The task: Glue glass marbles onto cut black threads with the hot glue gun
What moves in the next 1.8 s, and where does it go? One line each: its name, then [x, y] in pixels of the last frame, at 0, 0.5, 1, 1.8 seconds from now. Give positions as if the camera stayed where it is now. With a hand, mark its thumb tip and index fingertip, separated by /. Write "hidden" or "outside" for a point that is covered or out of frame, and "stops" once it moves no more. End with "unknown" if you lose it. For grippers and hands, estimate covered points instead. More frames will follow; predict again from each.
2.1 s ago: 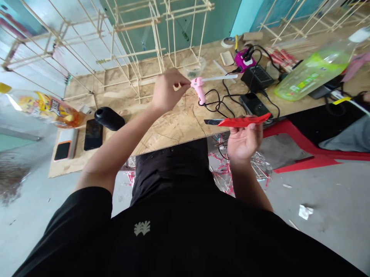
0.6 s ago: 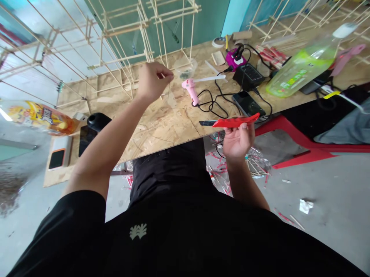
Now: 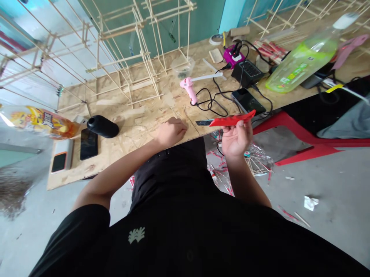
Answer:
red utility knife: [228, 121] [228, 120] [226, 120] [209, 121]
left hand: [184, 130]/[187, 131] [187, 136]/[190, 136] [184, 148]/[186, 127] [106, 149]/[106, 147]
right hand: [238, 122]/[236, 117] [238, 122]/[236, 116] [233, 122]/[235, 118] [215, 131]/[212, 123]

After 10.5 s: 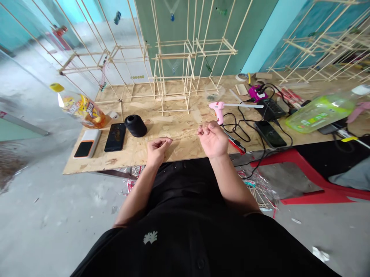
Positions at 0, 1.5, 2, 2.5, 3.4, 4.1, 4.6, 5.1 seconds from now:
black thread from spool: [184, 136] [193, 139] [192, 137] [177, 140] [179, 152] [177, 157] stops
left hand: [172, 140]/[170, 142] [179, 145]/[177, 144] [180, 142]/[179, 143] [170, 139]/[168, 137] [177, 149]/[179, 150] [174, 147]/[175, 147] [171, 146]/[172, 146] [172, 150]/[176, 149]
right hand: [208, 124]/[211, 132] [220, 125]/[220, 131] [206, 130]/[202, 134] [181, 143]/[181, 146] [178, 155]/[178, 161] [178, 157]/[179, 162] stops

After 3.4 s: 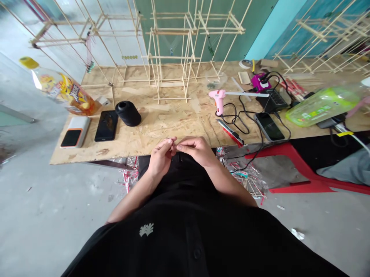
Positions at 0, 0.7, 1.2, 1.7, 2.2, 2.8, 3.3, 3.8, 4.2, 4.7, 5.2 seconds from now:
black thread from spool: [175, 144] [173, 149] [172, 150] [171, 147] [171, 144] [175, 148] [168, 142] [170, 143] [168, 145] [180, 143] [178, 147]
left hand: [173, 140]/[175, 141] [170, 138]/[171, 138] [167, 136]/[168, 137] [168, 142]/[172, 140] [155, 125]/[157, 127] [157, 123]/[160, 125] [160, 126]/[162, 128] [163, 128]/[165, 130] [166, 134]/[168, 136] [174, 143]/[175, 144] [182, 149]/[181, 153]
right hand: [174, 147]/[174, 153] [173, 149]/[175, 153] [174, 152]/[174, 156] [174, 151]/[175, 154] [178, 155]/[181, 160] [184, 165]/[185, 169] [245, 143]/[236, 144] [265, 134]/[268, 131] [235, 138]/[232, 142] [181, 141]/[180, 140] [180, 146]/[176, 149]

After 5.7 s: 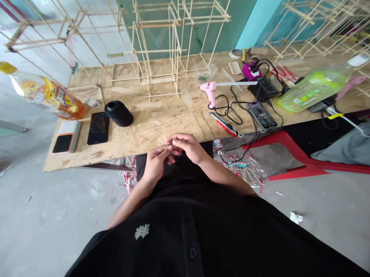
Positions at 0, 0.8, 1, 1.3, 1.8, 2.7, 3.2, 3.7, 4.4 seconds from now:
black thread from spool: [171, 144] [163, 138] [162, 141] [162, 145] [168, 146] [159, 149] [157, 149] stops
left hand: [175, 145]/[177, 149] [154, 122]/[156, 123] [143, 116]/[149, 118] [141, 115]/[145, 118] [169, 146]/[168, 152] [159, 151]/[161, 150] [159, 152]/[161, 154] [161, 153]/[162, 155] [161, 155]/[160, 161]
right hand: [171, 142]/[167, 144] [162, 145]/[163, 148] [163, 149]/[163, 151] [168, 159]/[169, 162] [175, 149]/[169, 147] [160, 147]/[159, 150] [159, 150]/[153, 149] [157, 148]/[155, 150] [157, 152]/[155, 152]

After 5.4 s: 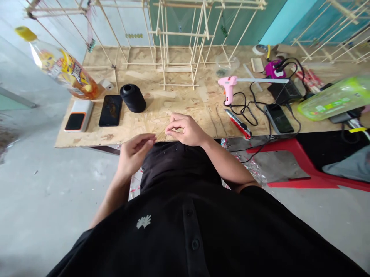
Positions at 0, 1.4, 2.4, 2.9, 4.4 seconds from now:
red utility knife: [239, 125] [239, 123] [196, 142] stops
black thread from spool: [161, 138] [169, 130] [166, 133] stops
left hand: [154, 142]/[155, 137] [171, 131]/[171, 132] [172, 137]/[169, 138] [170, 138]/[169, 141] [170, 135]/[167, 143]
right hand: [165, 132]/[165, 135] [240, 129]/[239, 122] [201, 146]/[196, 142] stops

